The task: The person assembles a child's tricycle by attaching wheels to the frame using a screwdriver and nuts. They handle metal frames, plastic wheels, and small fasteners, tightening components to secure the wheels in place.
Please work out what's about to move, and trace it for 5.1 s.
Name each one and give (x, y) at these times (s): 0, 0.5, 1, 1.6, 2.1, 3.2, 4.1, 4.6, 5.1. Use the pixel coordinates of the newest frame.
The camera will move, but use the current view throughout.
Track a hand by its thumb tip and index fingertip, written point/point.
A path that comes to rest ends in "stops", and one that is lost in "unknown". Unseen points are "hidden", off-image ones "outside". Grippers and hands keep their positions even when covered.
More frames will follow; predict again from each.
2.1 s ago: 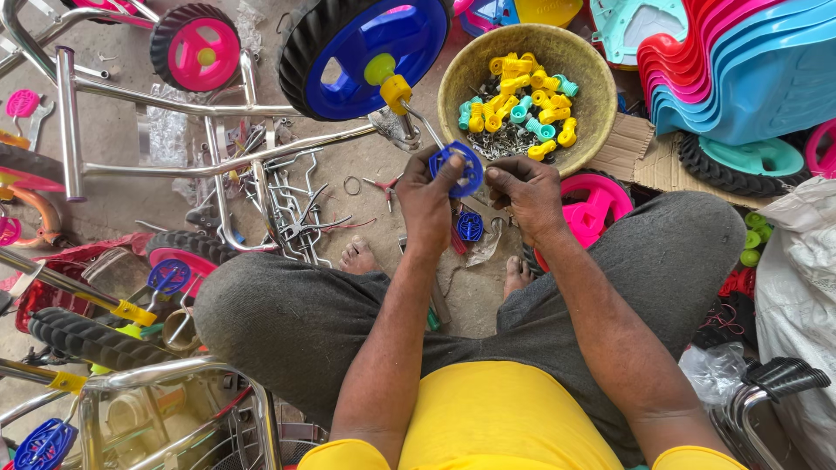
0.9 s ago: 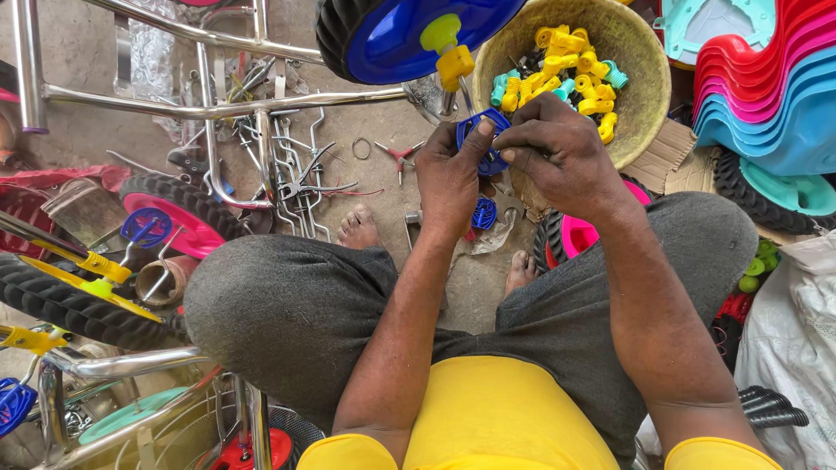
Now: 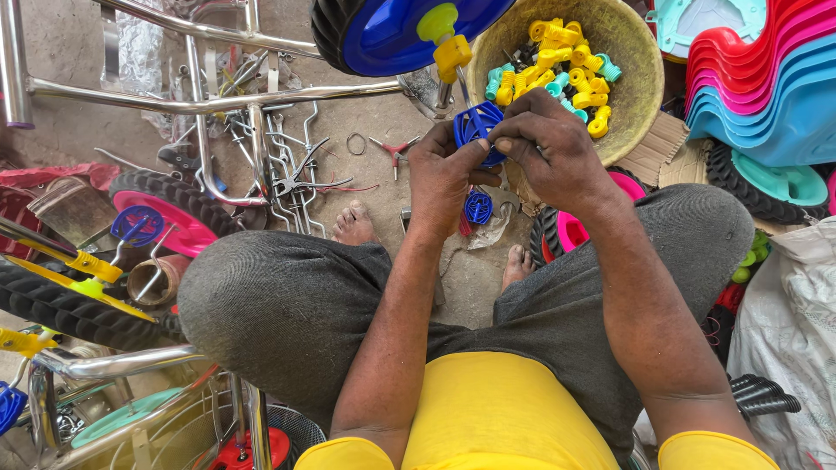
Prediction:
left hand: (482, 141)/(481, 127) (478, 138)/(479, 126) (478, 145)/(479, 125) (481, 143)/(480, 126) (484, 142)/(480, 123) (464, 147)/(478, 135) stops
right hand: (497, 146)/(496, 136) (491, 136)/(497, 131) (493, 139)/(499, 131) (496, 151)/(494, 132) (494, 147)/(491, 137) (495, 165)/(488, 143) (501, 167)/(497, 155) (501, 156)/(504, 145) (504, 156)/(495, 146)

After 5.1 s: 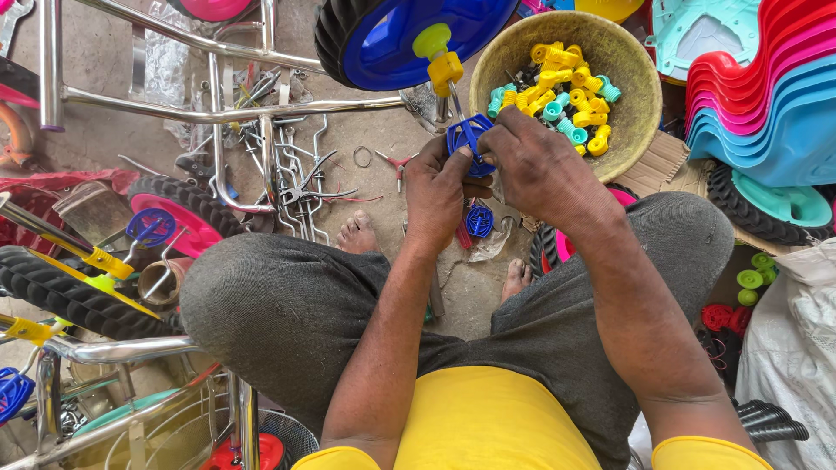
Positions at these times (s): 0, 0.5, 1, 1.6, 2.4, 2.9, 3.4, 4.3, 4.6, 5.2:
left hand: (464, 147)/(473, 138) (472, 154)/(472, 137) (476, 152)/(476, 135) (476, 159)/(474, 137) (466, 158)/(470, 134) (470, 160)/(475, 140) stops

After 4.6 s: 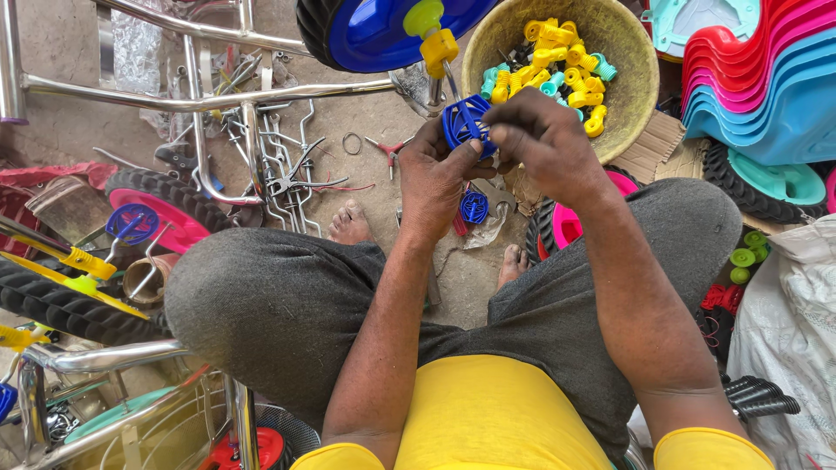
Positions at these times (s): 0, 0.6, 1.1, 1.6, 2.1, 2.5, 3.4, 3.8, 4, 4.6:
left hand: (475, 140)/(471, 116) (470, 143)/(475, 121) (465, 139)/(475, 120) (464, 136)/(471, 119) (473, 126)/(474, 121) (473, 123)/(474, 119) (477, 131)/(475, 127) (459, 123)/(473, 125) (446, 119)/(464, 121) (428, 100)/(439, 106)
right hand: (491, 135)/(489, 124) (486, 143)/(490, 135) (490, 142)/(495, 136) (487, 136)/(492, 133) (475, 132)/(486, 129) (473, 130)/(486, 129) (476, 138)/(488, 138) (493, 122)/(490, 124) (531, 99)/(514, 99) (486, 214)/(479, 189)

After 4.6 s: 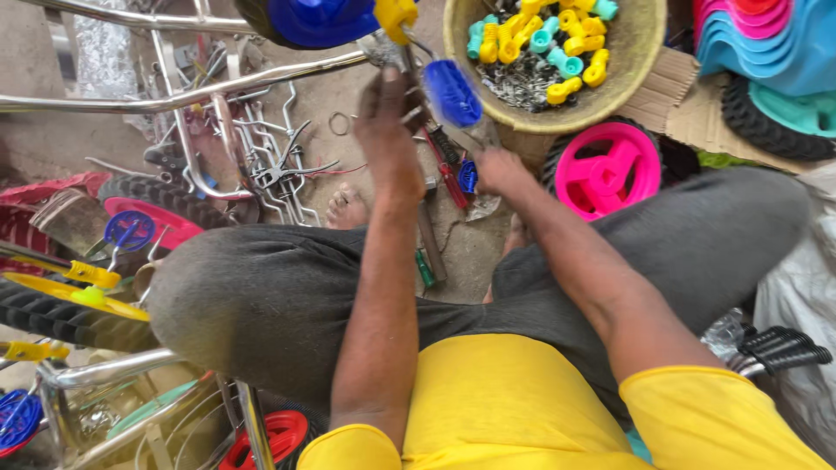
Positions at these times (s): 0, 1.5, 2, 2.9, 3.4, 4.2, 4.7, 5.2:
chrome tricycle frame with blue front wheel: (342, 61) (348, 102) (325, 131) (318, 218) (295, 219) (303, 214) (306, 214) (321, 217)
blue plastic pedal: (452, 93) (416, 236) (415, 303) stops
blue plastic pedal: (468, 178) (480, 99) (394, 20) outside (285, 3) (188, 11) (227, 40) (229, 24)
left hand: (391, 72)/(405, 77) (418, 197)/(399, 191) (191, 5)/outside outside/(316, 9) (307, 19)/outside outside (216, 43)/(205, 7) (220, 42)/outside
right hand: (480, 185)/(471, 159) (480, 93)/(474, 71) (422, 48)/outside outside/(354, 2) outside/(373, 7) (350, 60)/(355, 63) (368, 23)/(371, 34) outside

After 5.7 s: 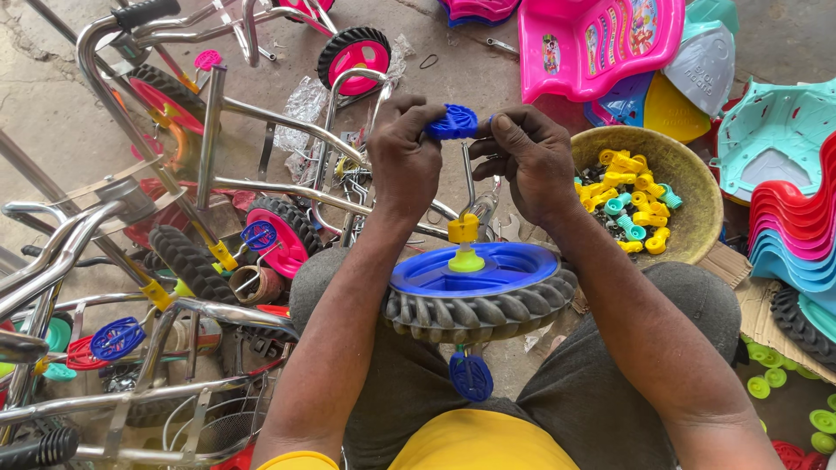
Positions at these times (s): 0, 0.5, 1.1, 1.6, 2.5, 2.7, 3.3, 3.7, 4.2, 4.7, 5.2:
chrome tricycle frame with blue front wheel: (441, 258) (439, 259) (444, 251) (435, 248) (423, 263) stops
blue plastic pedal: (452, 123) (446, 124) (459, 123) (469, 184) (476, 185) (475, 186) (481, 191) (483, 191) (486, 191) (480, 190) (477, 193)
left hand: (430, 130)/(442, 108) (428, 131)/(443, 109) (442, 120)/(439, 82) (464, 186)/(459, 157) (460, 187)/(460, 172) (458, 189)/(459, 174) (439, 170)/(460, 171) (449, 171)/(460, 174) (449, 172)/(461, 176) (440, 163)/(460, 172) (446, 165)/(460, 171)
right hand: (504, 121)/(492, 122) (500, 119)/(486, 116) (515, 125)/(503, 124) (526, 168)/(538, 172) (454, 167)/(454, 154) (452, 170)/(451, 156) (457, 169)/(455, 155) (463, 171)/(463, 164) (464, 162)/(466, 150) (452, 164)/(455, 154) (451, 163)/(455, 155)

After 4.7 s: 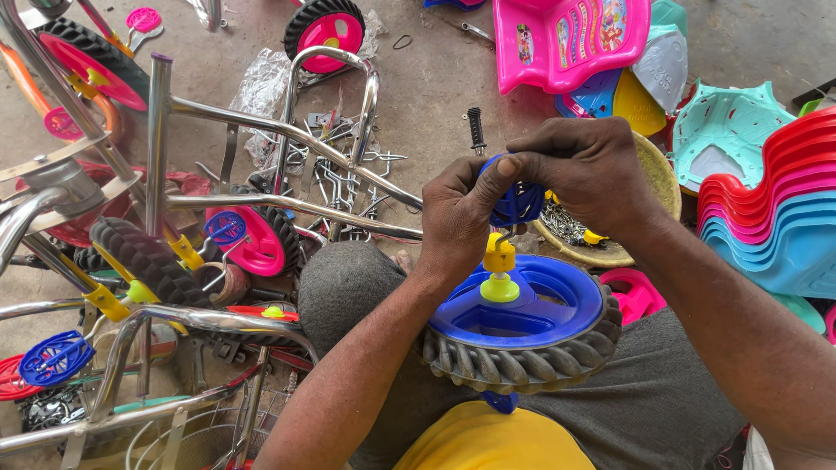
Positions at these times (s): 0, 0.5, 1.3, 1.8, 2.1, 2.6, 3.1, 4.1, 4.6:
chrome tricycle frame with blue front wheel: (477, 287) (481, 291) (488, 239) (483, 179) (485, 165) (459, 155) (453, 139) (473, 112) (475, 134)
blue plastic pedal: (512, 191) (508, 194) (507, 114) (543, 25) stops
left hand: (502, 167)/(513, 176) (508, 170)/(512, 174) (541, 94)/(519, 90) (463, 70)/(438, 72) (407, 135)/(380, 116) (374, 181)/(369, 131) (376, 153)/(356, 144) (468, 146)/(456, 149) (449, 202)/(422, 198)
right hand: (512, 168)/(511, 155) (510, 166)/(515, 157) (659, 140)/(623, 151) (612, 156)/(596, 157) (544, 206)/(549, 191) (502, 196)/(506, 199) (508, 156)/(511, 161) (488, 203)/(491, 200) (484, 204)/(492, 206)

